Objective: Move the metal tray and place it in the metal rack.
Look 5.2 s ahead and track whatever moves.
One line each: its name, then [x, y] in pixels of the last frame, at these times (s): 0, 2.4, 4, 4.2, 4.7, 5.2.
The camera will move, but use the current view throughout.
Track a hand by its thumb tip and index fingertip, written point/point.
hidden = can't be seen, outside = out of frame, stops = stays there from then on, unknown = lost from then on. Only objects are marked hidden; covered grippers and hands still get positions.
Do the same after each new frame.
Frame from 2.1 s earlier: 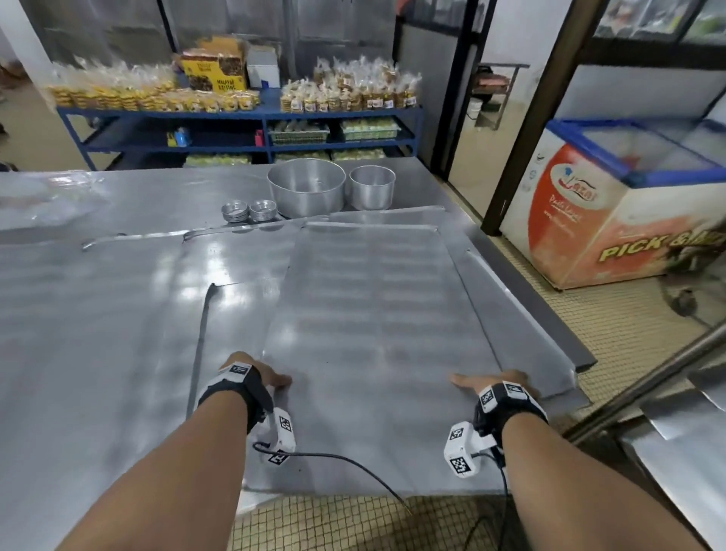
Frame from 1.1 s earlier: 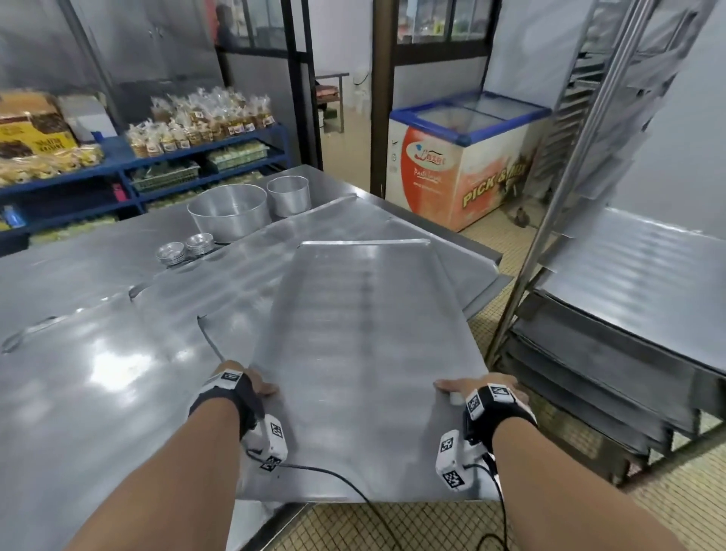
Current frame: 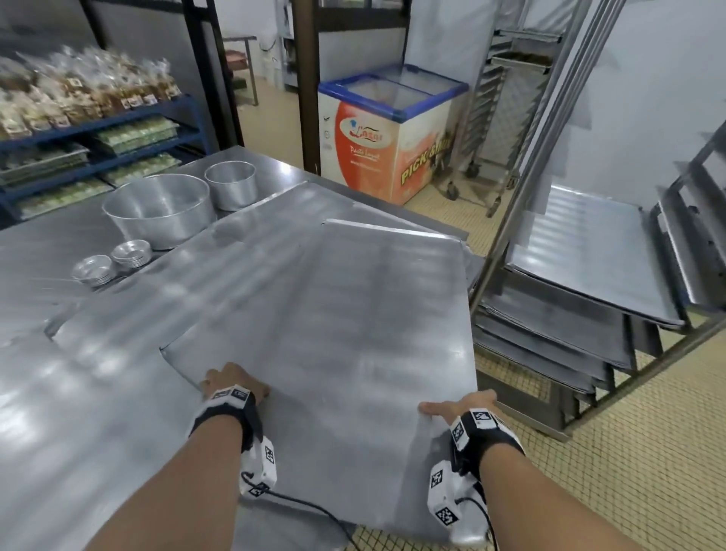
large flat metal tray: [363, 347] [327, 320] [352, 377] [359, 381] [371, 367] [369, 360]
left hand: [266, 393]/[238, 388] [228, 398]/[217, 395] [264, 508]/[212, 514] [237, 459]/[195, 476] [266, 413]/[244, 393] [270, 398]/[239, 396]
right hand: [416, 409]/[479, 407] [356, 384]/[381, 390] [407, 428]/[425, 421] [423, 421]/[433, 427] [459, 417]/[466, 409] [463, 405]/[471, 407]

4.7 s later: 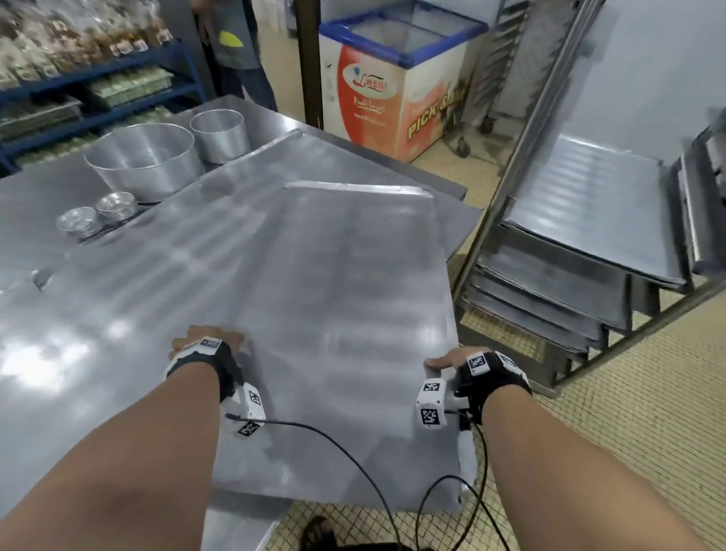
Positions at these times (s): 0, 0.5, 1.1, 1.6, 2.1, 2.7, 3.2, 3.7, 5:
large flat metal tray: [349, 318] [347, 312] [346, 318] [343, 357] [351, 367] [357, 361] [361, 353] [371, 366] [353, 356]
left hand: [244, 359]/[226, 341] [247, 345]/[219, 343] [268, 408]/[228, 453] [299, 480]/[277, 534] [322, 496]/[316, 542] [340, 489]/[318, 542] [346, 489]/[325, 534] [359, 505]/outside [280, 453]/[267, 471]
right hand: [433, 368]/[443, 361] [438, 356]/[447, 359] [440, 301]/[431, 301] [421, 312]/[419, 301] [441, 322]/[440, 312] [437, 316]/[437, 312] [441, 310]/[447, 302] [449, 320]/[458, 319] [418, 294]/[425, 291]

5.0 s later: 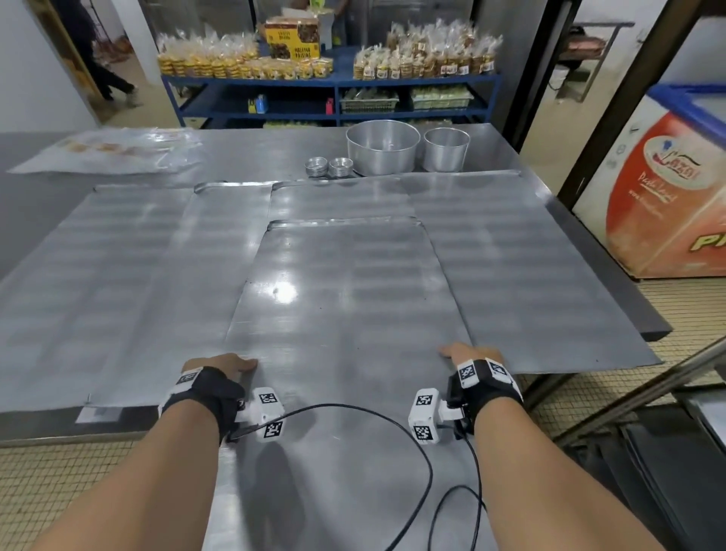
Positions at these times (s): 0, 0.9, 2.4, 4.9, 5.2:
large flat metal tray: [349, 352] [302, 327] outside outside outside
left hand: [254, 361]/[244, 367] [286, 290]/[265, 286] [510, 445]/[492, 414] outside/[724, 401] outside/[709, 459]
right hand: [448, 357]/[459, 363] [439, 393]/[457, 426] outside outside outside

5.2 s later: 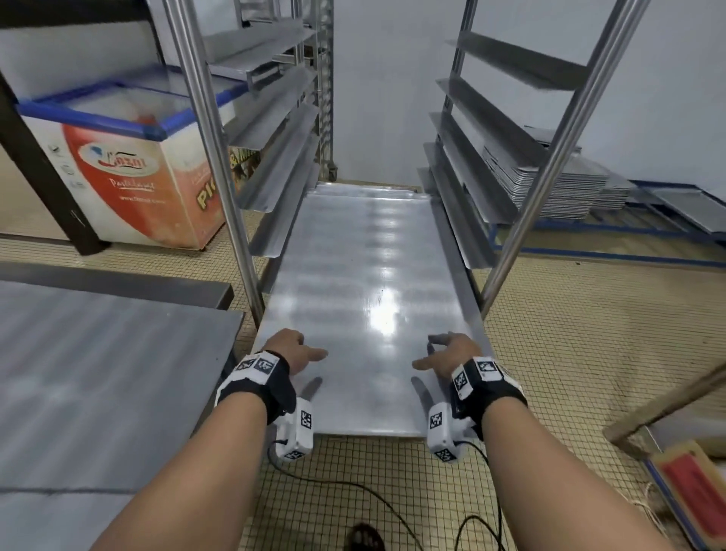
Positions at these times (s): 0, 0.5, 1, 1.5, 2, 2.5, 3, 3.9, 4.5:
large flat metal tray: [370, 290] [369, 301] [375, 270] [380, 227] [382, 209] [382, 209] [378, 227] hidden hidden
large flat metal tray: [51, 523] [51, 523] [51, 523] [51, 523] [51, 523] [51, 523] [51, 523] outside outside
left hand: [328, 347]/[304, 347] [307, 430]/[326, 372] [313, 390]/[331, 339] [321, 328]/[338, 287] [323, 304]/[340, 268] [328, 310]/[332, 272] [230, 400]/[227, 390] outside outside
right hand: [416, 366]/[431, 342] [432, 437]/[421, 380] [430, 422]/[422, 371] [418, 332]/[414, 294] [418, 304]/[411, 273] [410, 303]/[412, 267] [325, 356]/[329, 348] outside/[61, 539] outside/[77, 500]

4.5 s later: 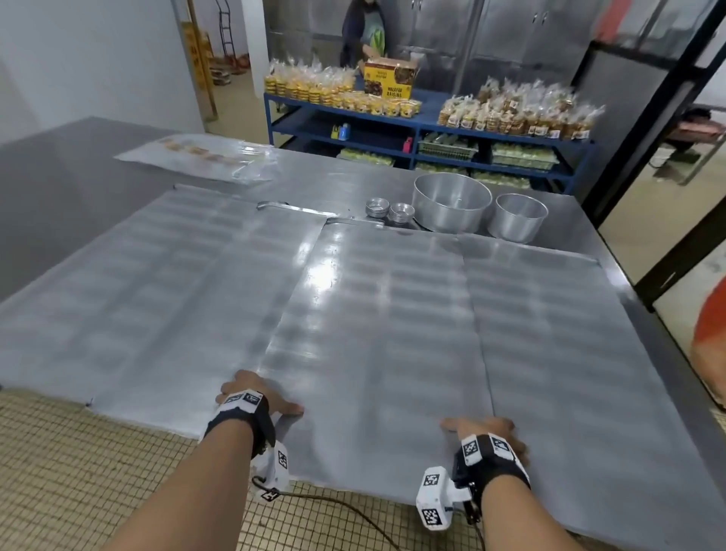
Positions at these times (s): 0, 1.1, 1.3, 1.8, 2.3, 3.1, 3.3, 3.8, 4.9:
large flat metal tray: [380, 335] [290, 334] [288, 326] [285, 322] [291, 325] [318, 347] [335, 359] [335, 391] [320, 404]
left hand: [308, 408]/[250, 394] [168, 411]/[119, 397] [173, 388]/[125, 379] [185, 357]/[135, 349] [189, 341]/[142, 342] [196, 360]/[156, 351] [216, 378]/[169, 366] [213, 443]/[173, 438] [213, 387]/[186, 389]
right hand: [439, 429]/[497, 436] [308, 426]/[369, 435] [301, 406]/[357, 414] [300, 380]/[357, 391] [315, 372]/[367, 380] [330, 417]/[367, 443] [355, 432]/[402, 459] [363, 507]/[424, 519] [367, 442]/[409, 474]

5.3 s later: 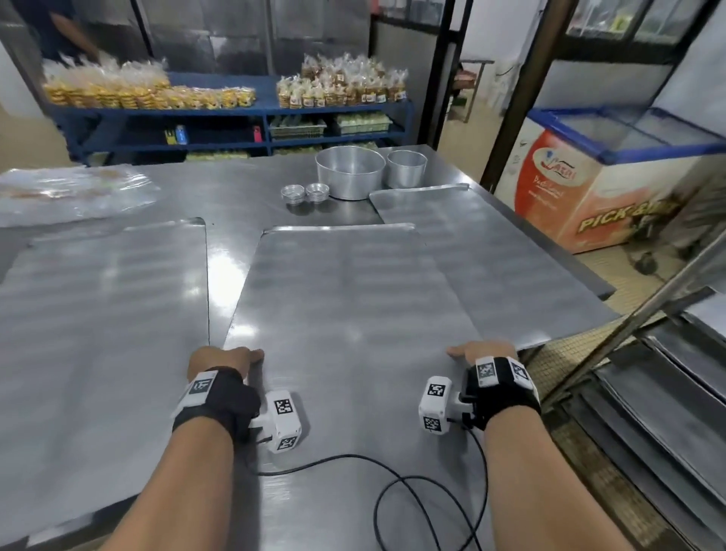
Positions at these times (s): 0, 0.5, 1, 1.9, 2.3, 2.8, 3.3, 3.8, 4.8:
large flat metal tray: [352, 358] [448, 354] [634, 436] outside outside outside outside outside outside
left hand: [264, 353]/[235, 366] [357, 319]/[330, 320] [506, 358]/[481, 347] [659, 392]/[631, 372] [684, 342]/[643, 325] [718, 323]/[674, 304] outside/[698, 292] outside outside
right hand: [450, 348]/[468, 348] [586, 404]/[605, 420] outside outside outside outside outside outside outside

